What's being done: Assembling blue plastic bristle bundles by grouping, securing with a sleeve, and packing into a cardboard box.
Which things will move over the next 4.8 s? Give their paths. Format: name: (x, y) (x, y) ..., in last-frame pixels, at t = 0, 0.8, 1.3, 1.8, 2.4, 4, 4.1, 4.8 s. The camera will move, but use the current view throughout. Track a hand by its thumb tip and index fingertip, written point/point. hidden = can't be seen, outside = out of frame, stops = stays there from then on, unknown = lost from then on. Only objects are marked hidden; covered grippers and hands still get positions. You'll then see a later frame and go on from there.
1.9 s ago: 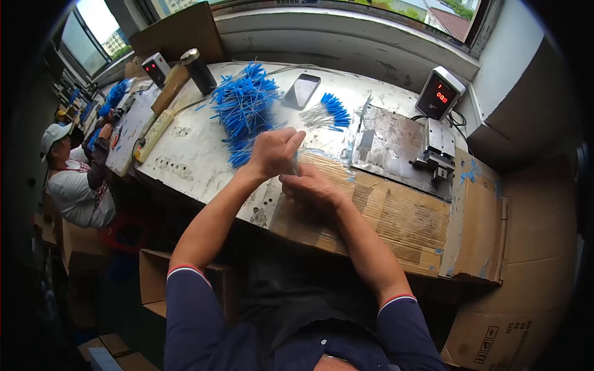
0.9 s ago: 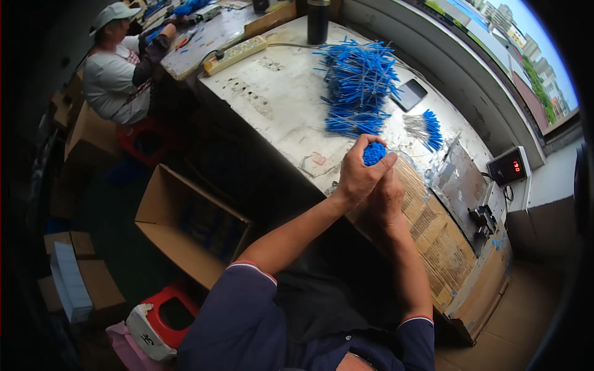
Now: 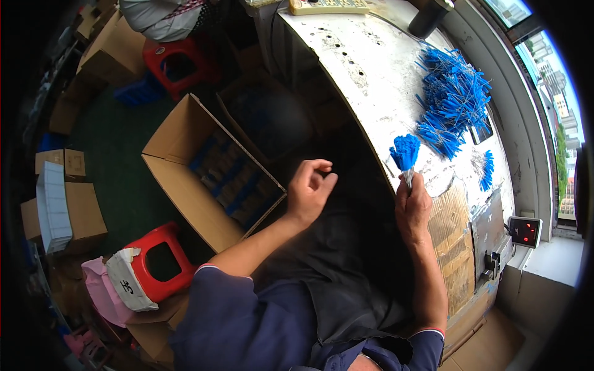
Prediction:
thick blue-tipped bristle bundle: (406, 160) (397, 165) (390, 169) (348, 180) (322, 176) (210, 182) (208, 183) (212, 166)
left hand: (336, 179)/(326, 162) (287, 207)/(284, 203) (315, 197)/(312, 184) (364, 173)/(359, 159) (313, 148)/(318, 155) (225, 183)/(222, 180) (222, 182)/(220, 179) (221, 169)/(221, 166)
right hand: (402, 182)/(407, 174) (398, 189)/(405, 176) (392, 195)/(399, 184) (364, 198)/(367, 200) (342, 187)/(345, 188) (344, 105)/(343, 77) (344, 105)/(342, 76) (359, 114)/(347, 77)

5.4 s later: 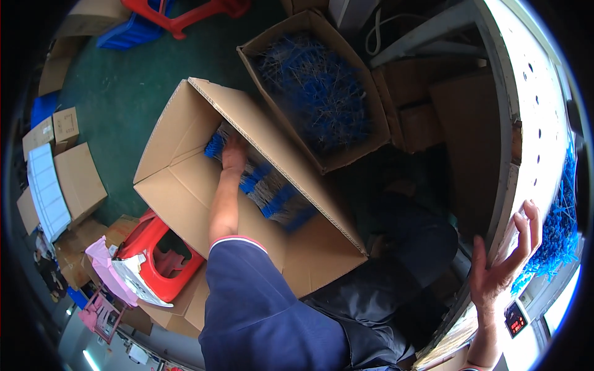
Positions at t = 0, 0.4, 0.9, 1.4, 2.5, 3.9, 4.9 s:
small blue-tipped bristle bundle: (523, 271) (523, 271) (523, 271) (523, 271) (523, 271) (514, 308) (491, 323)
left hand: (240, 149)/(239, 137) (231, 147)/(218, 138) (242, 141)/(233, 129) (227, 135)/(223, 129) (508, 292)/(525, 290) (502, 316)/(508, 311) (491, 317)/(496, 317)
right hand: (490, 234)/(521, 212) (488, 234)/(520, 211) (492, 235)/(520, 210) (480, 236)/(513, 213) (489, 320)/(491, 322) (496, 329)/(499, 327) (493, 319)/(495, 316)

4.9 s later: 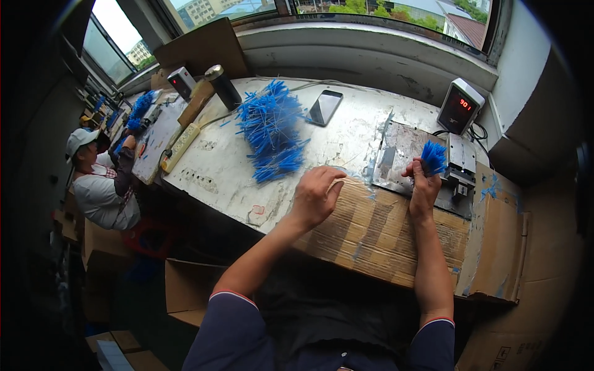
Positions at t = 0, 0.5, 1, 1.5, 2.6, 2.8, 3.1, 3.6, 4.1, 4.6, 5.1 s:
small blue-tipped bristle bundle: (431, 162) (413, 161) (405, 162) (400, 162) (397, 165) (397, 167) (396, 164) (373, 155) (378, 156) (386, 163) (411, 151)
loose handful of blue bristles: (278, 164) (283, 161) (283, 161) (279, 164) (281, 168) (285, 167) (276, 164) (328, 179) (353, 186) (356, 188) (349, 153)
left hand: (340, 183)/(342, 175) (277, 176)/(277, 162) (277, 175)/(280, 166) (272, 177)/(270, 164) (277, 180)/(272, 170) (272, 176)/(274, 168) (262, 172)/(267, 163) (311, 179)/(322, 170) (337, 180)/(348, 177) (341, 181)/(353, 177) (345, 165)/(349, 156)
right hand: (415, 162)/(412, 160) (402, 164)/(401, 168) (395, 166)/(394, 169) (390, 167)/(392, 170) (388, 170)/(391, 175) (388, 171)/(392, 176) (386, 169)/(390, 172) (361, 162)/(360, 165) (365, 164)/(363, 160) (371, 173)/(369, 165) (403, 152)/(402, 151)

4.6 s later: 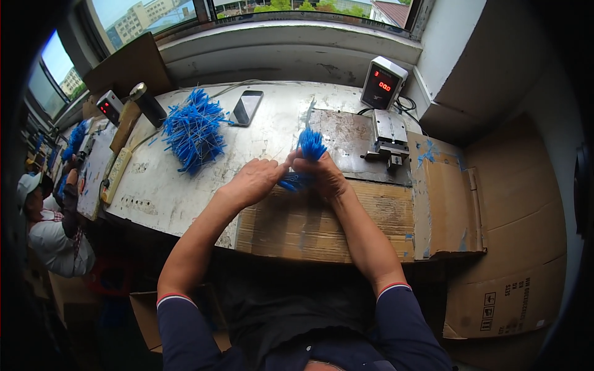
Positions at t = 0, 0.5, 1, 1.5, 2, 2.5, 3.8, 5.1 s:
small blue-tipped bristle bundle: (312, 149) (337, 134) (356, 129) (349, 130) (371, 129) (375, 137) (354, 127) (320, 142)
loose handful of blue bristles: (288, 180) (275, 147) (298, 148) (302, 151) (306, 152) (271, 136) (303, 152) (268, 133)
left hand: (271, 176)/(283, 170) (273, 159)/(275, 150) (304, 161)/(306, 151) (306, 168)/(309, 156) (305, 168)/(310, 158) (284, 138)/(285, 135) (305, 168)/(306, 160) (282, 137)/(280, 133)
right hand: (298, 162)/(296, 154) (329, 136)/(328, 135) (334, 129)/(333, 128) (329, 135)/(329, 134) (350, 129)/(351, 131) (355, 131)/(355, 133) (332, 130)/(331, 129) (306, 153)/(306, 153)

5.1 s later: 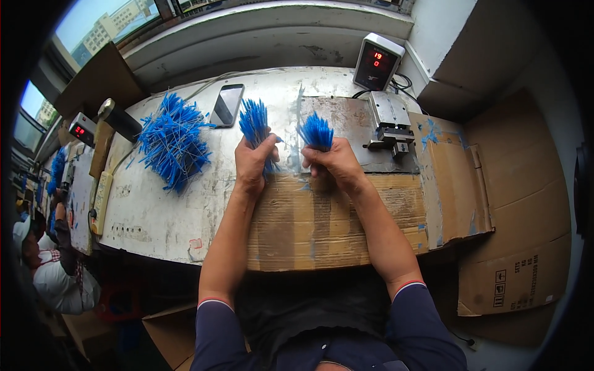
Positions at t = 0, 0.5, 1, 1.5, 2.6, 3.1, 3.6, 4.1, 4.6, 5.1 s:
small blue-tipped bristle bundle: (317, 137) (305, 147) (296, 154) (311, 144) (299, 154) (308, 147) (308, 147) (311, 147) (309, 147) (333, 131)
loose handful of blue bristles: (257, 134) (243, 138) (234, 138) (233, 138) (255, 138) (262, 139) (275, 140) (275, 138) (276, 137) (274, 142)
left hand: (274, 136)/(270, 132) (256, 130)/(255, 125) (242, 128)/(244, 123) (242, 129)/(244, 125) (266, 134)/(268, 128) (267, 135)/(274, 131) (282, 139)/(288, 134) (286, 140)/(289, 136) (288, 142)/(289, 136) (272, 136)/(288, 136)
right hand: (304, 152)/(303, 152) (291, 165)/(291, 161) (287, 176)/(284, 169) (299, 163)/(297, 161) (296, 172)/(298, 171) (292, 157)/(293, 153) (300, 164)/(298, 161) (298, 161)/(297, 160) (299, 162)/(298, 159) (315, 140)/(318, 140)

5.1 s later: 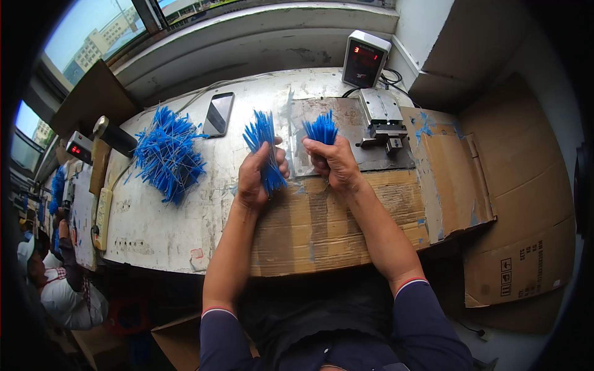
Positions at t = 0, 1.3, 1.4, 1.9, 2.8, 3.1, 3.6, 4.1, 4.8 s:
small blue-tipped bristle bundle: (322, 133) (310, 141) (311, 142) (318, 138) (318, 137) (316, 139) (316, 141) (322, 134) (346, 125)
loose handful of blue bristles: (265, 148) (281, 162) (282, 162) (275, 157) (277, 159) (278, 161) (279, 164) (279, 160) (277, 154)
left hand: (263, 143)/(278, 141) (297, 173)/(297, 171) (296, 174)/(296, 172) (288, 169)/(291, 156) (289, 167)/(289, 163) (290, 169)/(289, 166) (291, 173)/(291, 168) (292, 172)/(290, 170) (290, 160)/(292, 156)
right hand: (305, 143)/(308, 143) (296, 149)/(295, 139) (295, 150)/(295, 140) (299, 151)/(299, 150) (300, 147)/(304, 149) (297, 151)/(300, 153) (297, 154)/(299, 154) (303, 143)/(307, 145) (325, 125)/(325, 129)

